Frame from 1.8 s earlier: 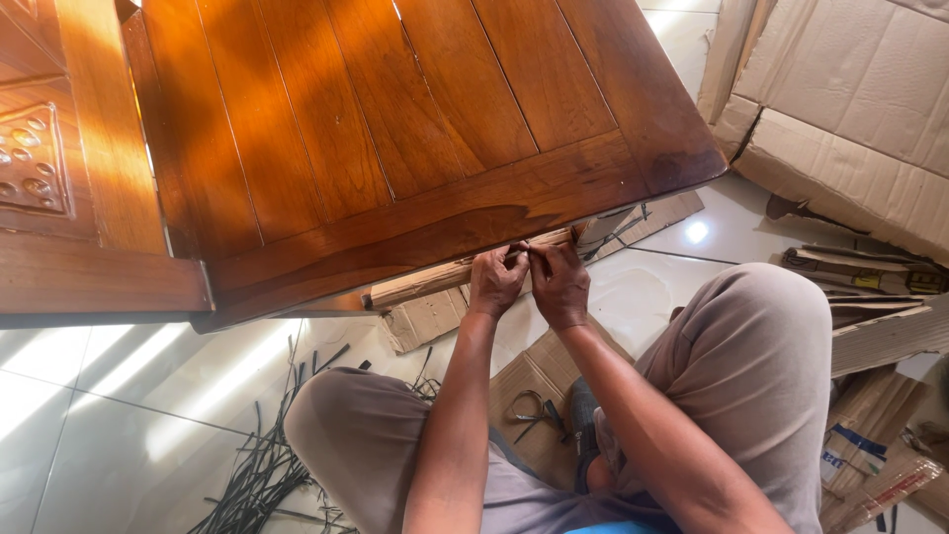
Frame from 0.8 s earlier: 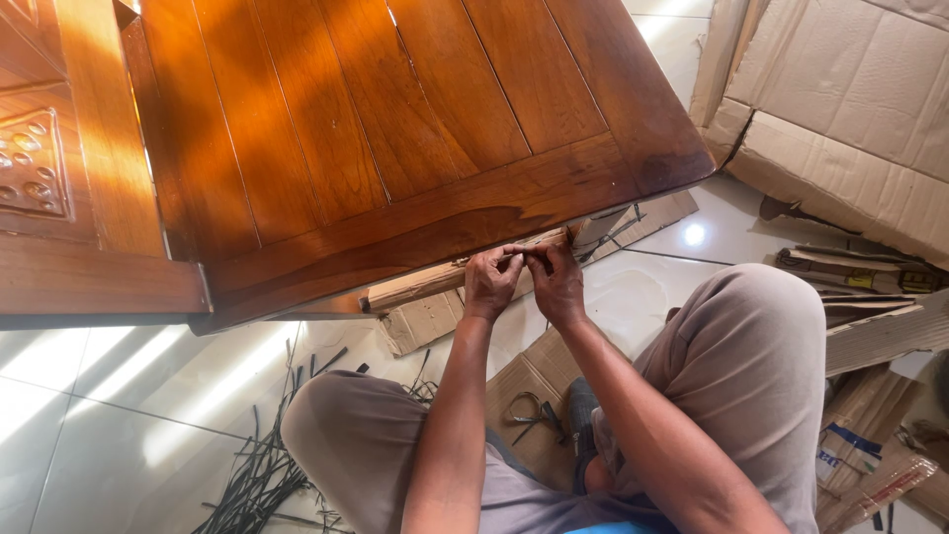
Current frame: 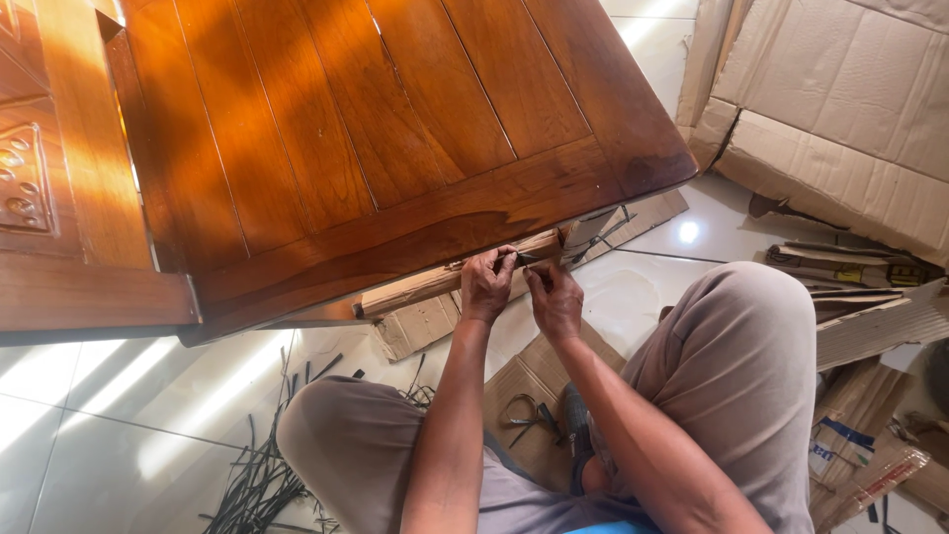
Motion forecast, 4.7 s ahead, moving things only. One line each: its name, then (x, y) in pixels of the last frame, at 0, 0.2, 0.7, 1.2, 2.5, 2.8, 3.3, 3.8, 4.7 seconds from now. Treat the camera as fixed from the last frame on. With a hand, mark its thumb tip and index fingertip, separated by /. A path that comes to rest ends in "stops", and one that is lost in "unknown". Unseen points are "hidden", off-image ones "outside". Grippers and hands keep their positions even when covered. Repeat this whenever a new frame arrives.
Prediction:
short black tie strap: (522, 260) (522, 264) (518, 272) (516, 269) (497, 263) stops
left hand: (514, 255)/(518, 253) (514, 253)/(515, 253) (512, 254)/(516, 254) (509, 257)/(514, 251) (619, 347)/(626, 346) (612, 347)/(622, 342) (540, 358)/(549, 351) (422, 407)/(426, 402) (374, 421)/(378, 422)
right hand: (526, 274)/(529, 273) (528, 283)/(526, 286) (522, 300)/(520, 308) (523, 332)/(520, 334) (614, 372)/(607, 377) (611, 363)/(604, 365) (536, 384)/(535, 373) (444, 427)/(443, 424) (432, 451)/(436, 450)

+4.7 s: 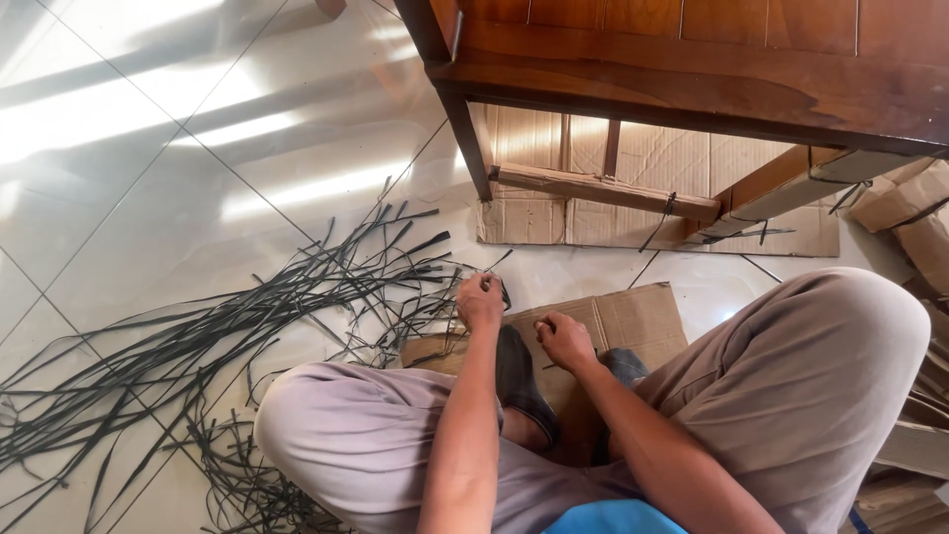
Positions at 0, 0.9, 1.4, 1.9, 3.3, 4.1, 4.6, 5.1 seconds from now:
short black tie strap: (501, 291) (485, 261) (537, 249) (589, 250) (590, 234) (622, 224) (623, 223) (628, 215)
left hand: (494, 277)/(493, 281) (473, 234)/(476, 237) (526, 230)/(520, 229) (575, 224)/(572, 226) (584, 187)/(589, 157) (648, 168)/(636, 167) (665, 164)/(627, 190) (645, 155)/(635, 154)
right hand: (539, 327)/(536, 330) (531, 276)/(528, 267) (546, 259)/(543, 260) (593, 271)/(597, 272) (602, 250)/(596, 253) (639, 195)/(639, 195) (630, 203)/(636, 197) (643, 208)/(640, 208)

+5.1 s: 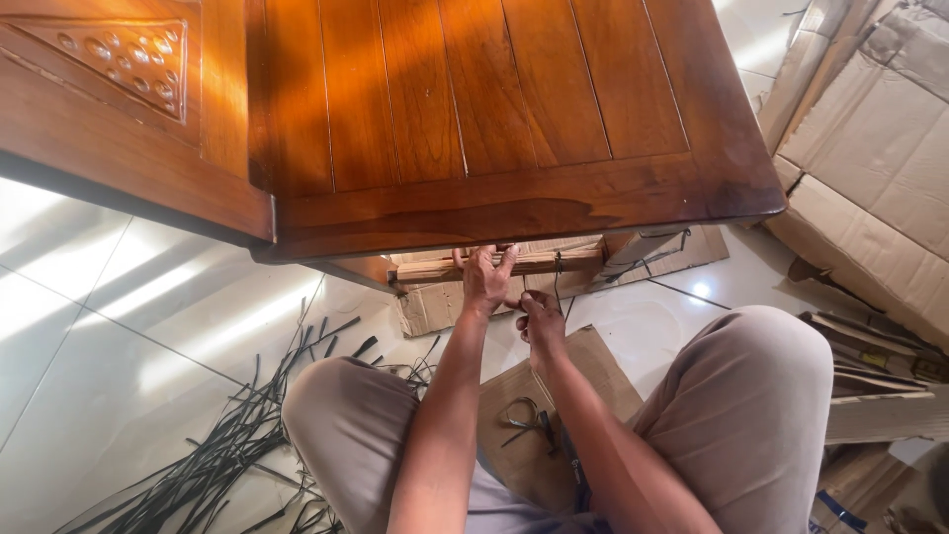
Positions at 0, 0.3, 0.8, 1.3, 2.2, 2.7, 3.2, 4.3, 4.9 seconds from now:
short black tie strap: (517, 304) (521, 273) (519, 267) (512, 262) (514, 261) (514, 255) stops
left hand: (513, 248)/(507, 245) (522, 258)/(520, 259) (522, 259)/(520, 259) (522, 264)/(522, 263) (518, 255)/(516, 251) (517, 258)/(517, 249) (505, 244)/(505, 246) (494, 239)/(496, 243) (512, 240)/(512, 244)
right hand: (527, 297)/(527, 293) (524, 302)/(520, 299) (530, 297)/(523, 278) (517, 268)/(516, 271) (521, 263)/(521, 259) (524, 250)/(520, 257) (522, 251)/(523, 253) (524, 283)/(517, 274) (516, 258)/(516, 251)

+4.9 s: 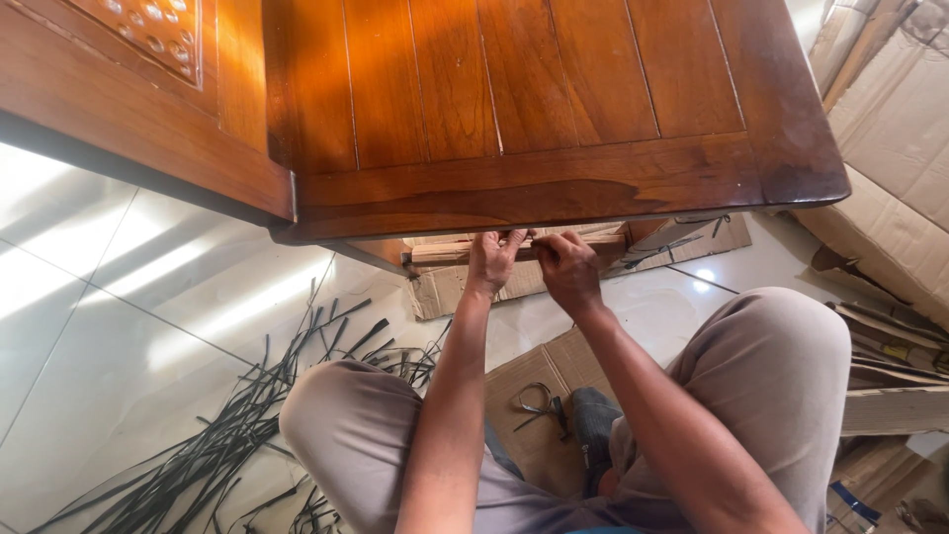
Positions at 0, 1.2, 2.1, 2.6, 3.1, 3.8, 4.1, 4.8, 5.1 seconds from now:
left hand: (531, 229)/(530, 234) (534, 250)/(532, 250) (531, 250)/(534, 248) (531, 248)/(532, 246) (529, 242)/(525, 244) (533, 236)/(526, 244) (534, 237)/(532, 237) (544, 270)/(538, 241) (540, 271)/(538, 245)
right hand: (534, 248)/(534, 242) (541, 246)/(543, 244) (542, 247)/(542, 246) (541, 248)/(543, 246) (543, 266)/(546, 263) (547, 277)/(546, 278) (549, 290)/(548, 288) (545, 336)/(545, 334) (542, 345)/(541, 343)

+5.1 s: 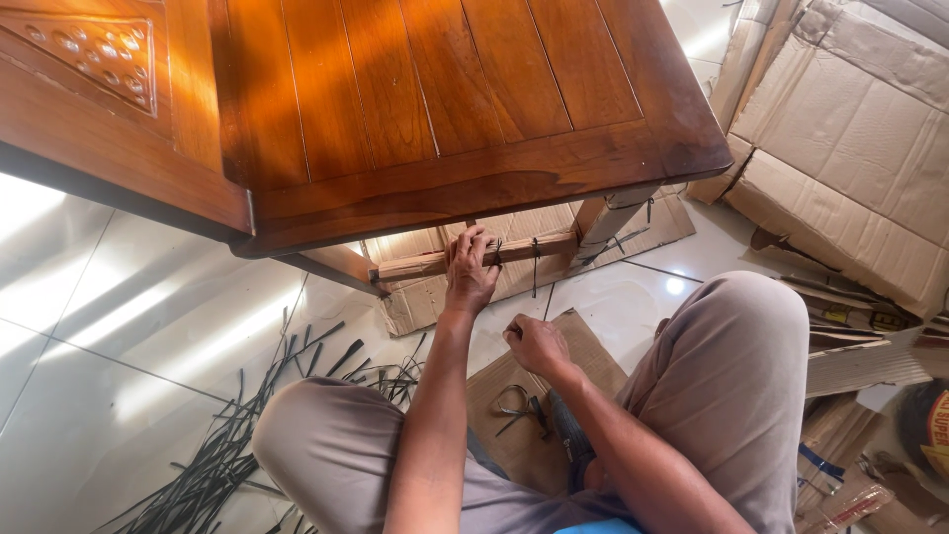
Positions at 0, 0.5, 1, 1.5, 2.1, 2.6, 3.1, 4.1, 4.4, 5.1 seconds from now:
short black tie strap: hidden hidden hidden hidden hidden (395, 408) (383, 412) (379, 385) (407, 362) (449, 335)
left hand: (500, 267)/(495, 242) (504, 270)/(488, 251) (471, 326)/(470, 326) (395, 384)/(400, 380) (412, 434)/(401, 428) (399, 424)/(396, 425) (380, 423)/(379, 422) (372, 401)/(374, 395) (416, 367)/(416, 364) (453, 341)/(455, 342)
right hand: (509, 336)/(509, 336) (507, 345)/(507, 346) (492, 365)/(494, 362) (459, 407)/(460, 402) (419, 434)/(422, 428) (424, 422)/(428, 418) (418, 415)/(412, 404) (419, 371)/(422, 372) (419, 380)/(427, 387) (455, 360)/(462, 347)

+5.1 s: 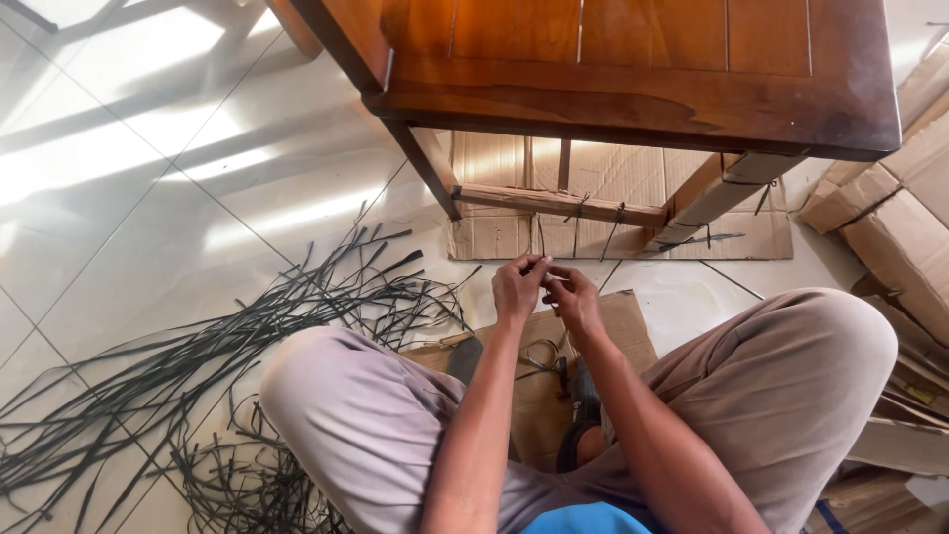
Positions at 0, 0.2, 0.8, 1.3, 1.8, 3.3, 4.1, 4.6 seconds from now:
short black tie strap: (543, 255) (556, 250) (548, 259) (533, 248) (527, 245) (534, 200) (530, 189) (529, 189)
left hand: (548, 259)/(547, 262) (559, 246)/(559, 253) (526, 207)/(531, 190) (524, 205)/(514, 202) (534, 188)/(527, 183) (533, 201)/(537, 194) (527, 174)/(529, 177) (529, 174)/(527, 173)
right hand: (545, 276)/(550, 271) (554, 268)/(555, 270) (548, 243)/(550, 245) (533, 207)/(540, 209) (530, 211)/(534, 209) (538, 197)/(538, 193) (535, 188)/(532, 194) (532, 190)/(533, 194)

